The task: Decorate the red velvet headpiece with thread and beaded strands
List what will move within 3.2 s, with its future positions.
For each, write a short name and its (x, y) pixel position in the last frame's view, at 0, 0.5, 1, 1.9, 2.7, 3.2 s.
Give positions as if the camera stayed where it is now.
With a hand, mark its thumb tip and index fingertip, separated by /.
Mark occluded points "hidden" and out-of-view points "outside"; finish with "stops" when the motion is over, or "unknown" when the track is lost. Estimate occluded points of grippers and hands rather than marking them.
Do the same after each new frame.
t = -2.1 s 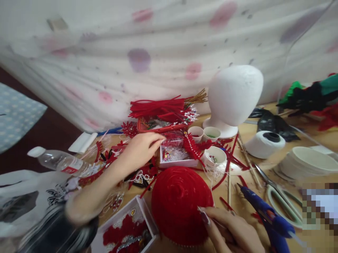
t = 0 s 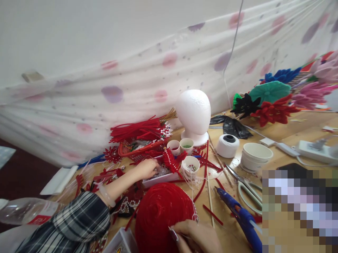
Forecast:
white thread: hidden (171, 229) (172, 228) outside outside (153, 252)
left hand: (160, 173)/(160, 169) (159, 170)/(158, 169) (141, 154)/(144, 151) (141, 249)/(151, 243) (147, 246)/(150, 237) (150, 250)/(152, 245)

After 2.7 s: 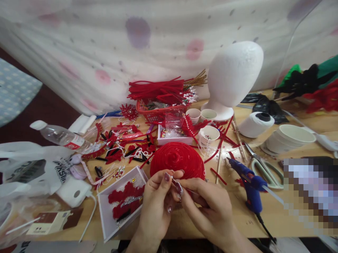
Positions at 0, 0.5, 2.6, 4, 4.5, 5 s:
white thread: (173, 181) (177, 181) (163, 185) hidden hidden (218, 184)
left hand: (174, 175)/(173, 172) (176, 179)/(175, 177) (106, 189)/(112, 187) (204, 120)/(201, 116) (203, 118)/(201, 114) (190, 101)/(184, 119)
right hand: (182, 189)/(176, 191) (182, 186)/(177, 189) (205, 197)/(199, 196) unknown

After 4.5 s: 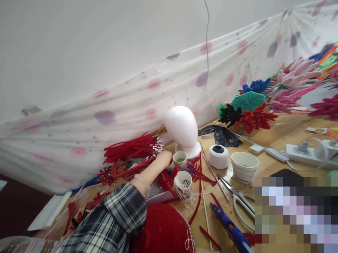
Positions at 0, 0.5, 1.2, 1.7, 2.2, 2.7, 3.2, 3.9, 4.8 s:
small red bead: hidden (136, 177) hidden hidden outside outside outside outside hidden
left hand: (175, 162)/(173, 158) (134, 176)/(136, 191) outside outside outside outside outside outside outside

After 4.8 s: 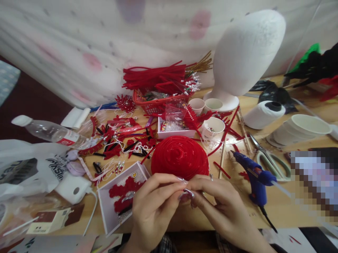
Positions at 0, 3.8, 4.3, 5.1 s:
white thread: (186, 189) (178, 204) (155, 204) (161, 196)
left hand: (180, 191)/(188, 184) (132, 176)/(136, 179) (143, 178)/(149, 194) (158, 182)/(162, 196)
right hand: (187, 192)/(182, 199) (186, 208)/(178, 212) (166, 208)/(151, 212) (169, 205)/(161, 206)

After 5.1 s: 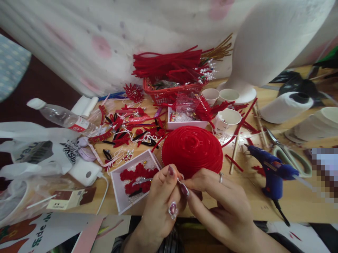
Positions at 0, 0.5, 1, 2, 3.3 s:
white thread: (179, 181) (185, 182) (187, 187) (185, 180) (199, 182)
left hand: (177, 167)/(178, 182) (184, 175)/(183, 180) (184, 173)/(179, 188) (180, 174)/(184, 184) (196, 174)/(195, 180)
right hand: (188, 190)/(180, 191) (186, 187)/(183, 196) (192, 190)/(184, 196) (187, 186)/(177, 185) (201, 185)/(200, 183)

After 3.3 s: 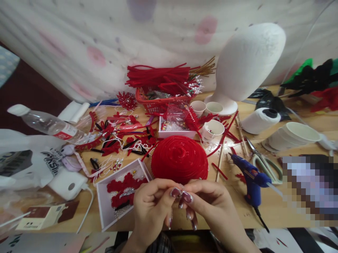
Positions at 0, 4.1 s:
white thread: (181, 193) (208, 185)
left hand: (179, 185)/(179, 190) (163, 128)/(156, 148)
right hand: (183, 195)/(182, 194) (212, 188)/(210, 186)

